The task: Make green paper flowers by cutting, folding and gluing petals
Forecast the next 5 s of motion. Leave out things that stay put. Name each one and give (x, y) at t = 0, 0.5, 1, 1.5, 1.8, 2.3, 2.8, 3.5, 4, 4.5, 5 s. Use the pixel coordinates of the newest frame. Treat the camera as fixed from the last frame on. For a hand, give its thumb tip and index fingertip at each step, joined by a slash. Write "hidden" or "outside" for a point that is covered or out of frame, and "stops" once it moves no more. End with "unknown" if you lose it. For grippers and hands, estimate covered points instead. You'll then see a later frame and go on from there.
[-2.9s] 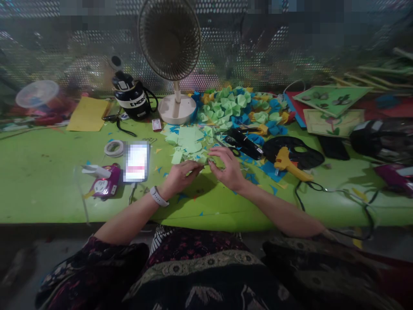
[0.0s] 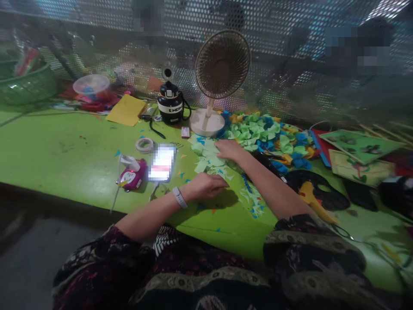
light green paper petal: (216, 147) (221, 136) (221, 173) (227, 175) (224, 176) (223, 177) (224, 176) (224, 177) (224, 177) (224, 179) (226, 174)
left hand: (221, 189)/(227, 188) (224, 177)/(227, 175) (218, 167)/(220, 170) (227, 177)/(230, 174) (229, 184)/(233, 172) (229, 185)/(233, 172) (228, 184)/(231, 172) (230, 186)/(232, 173) (230, 187)/(233, 172) (230, 187)/(225, 187) (228, 180)/(223, 181)
right hand: (218, 153)/(215, 148) (224, 139)/(224, 142) (229, 178)/(222, 175) (230, 179)/(229, 180) (228, 179)/(229, 182) (228, 180)/(230, 183) (227, 180)/(230, 183) (228, 180)/(230, 182) (233, 176)/(235, 174) (230, 178)/(234, 180) (237, 177)/(240, 183)

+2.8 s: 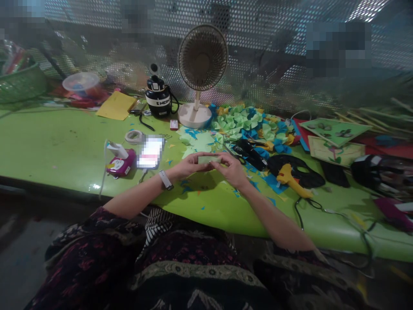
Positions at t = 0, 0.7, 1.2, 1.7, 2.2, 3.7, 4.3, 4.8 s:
left hand: (211, 165)/(216, 156) (213, 166)/(216, 157) (212, 167)/(217, 155) (214, 168)/(210, 170) (211, 162)/(208, 164) (208, 159)/(207, 156) (209, 163)/(207, 160) (211, 165)/(207, 166)
right hand: (212, 162)/(215, 166) (212, 163)/(215, 166) (215, 158)/(220, 157) (213, 160)/(218, 163) (218, 157)/(223, 165) (213, 171)/(207, 160) (212, 171)/(204, 169) (212, 164)/(213, 166)

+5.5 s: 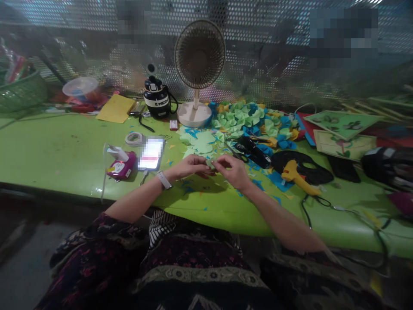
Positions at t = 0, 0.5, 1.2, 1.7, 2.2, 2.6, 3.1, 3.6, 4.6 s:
light green paper petal: (210, 164) (211, 165) (211, 165) (211, 167) (211, 166) (209, 161) (211, 160) (210, 158) (204, 148)
black-handled scissors: (236, 152) (236, 152) (236, 152) (236, 152) (236, 152) (236, 153) (237, 152) (238, 154) (216, 160)
left hand: (211, 170)/(211, 170) (212, 167)/(212, 170) (212, 166)/(213, 170) (215, 174)/(211, 179) (213, 163)/(206, 169) (212, 159)/(205, 165) (212, 161)/(207, 165) (211, 158)/(206, 163) (203, 144)/(197, 150)
right hand: (212, 163)/(215, 166) (212, 163)/(216, 167) (214, 162)/(220, 164) (211, 164)/(219, 171) (211, 165)/(218, 172) (240, 160)/(243, 161) (239, 164)/(243, 162) (241, 165)/(245, 165) (213, 167)/(219, 167)

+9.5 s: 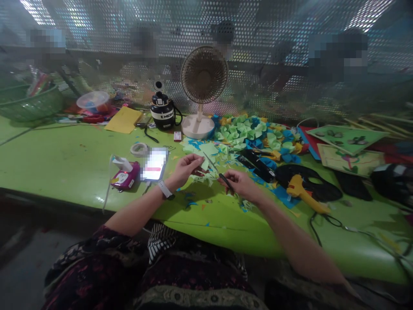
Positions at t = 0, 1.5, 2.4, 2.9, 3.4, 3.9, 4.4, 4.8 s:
light green paper petal: (205, 164) (213, 176) (209, 196) stops
light green paper piece: hidden hidden (204, 154) (200, 153) (200, 151) (204, 153) (207, 163) (210, 165)
black-handled scissors: (219, 175) (238, 166) stops
left hand: (206, 159)/(201, 162) (212, 172)/(213, 162) (192, 149)/(191, 145) (193, 149)/(192, 146) (193, 150)/(192, 147) (198, 152)/(197, 150) (206, 161)/(201, 163) (208, 164)/(207, 164)
right hand: (215, 180)/(225, 184) (212, 177)/(213, 180) (212, 164)/(215, 166) (201, 154)/(205, 152) (203, 151)/(206, 151) (211, 145)/(210, 144) (212, 171)/(209, 166) (216, 168)/(214, 168)

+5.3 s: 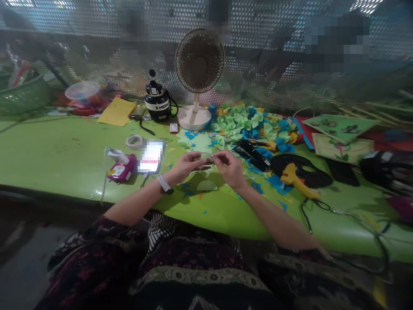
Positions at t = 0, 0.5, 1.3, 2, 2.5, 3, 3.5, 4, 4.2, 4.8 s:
left hand: (209, 161)/(210, 158) (209, 161)/(209, 159) (208, 162)/(210, 152) (205, 155)/(201, 147) (207, 159)/(205, 149) (200, 151)/(198, 145) (203, 151)/(199, 157) (205, 158)/(202, 162) (206, 159)/(201, 162) (203, 156)/(202, 155)
right hand: (212, 157)/(213, 158) (213, 157)/(214, 159) (211, 158)/(219, 167) (209, 162)/(214, 166) (208, 161)/(215, 167) (212, 156)/(219, 163) (208, 166)/(210, 165) (209, 167)/(204, 166) stops

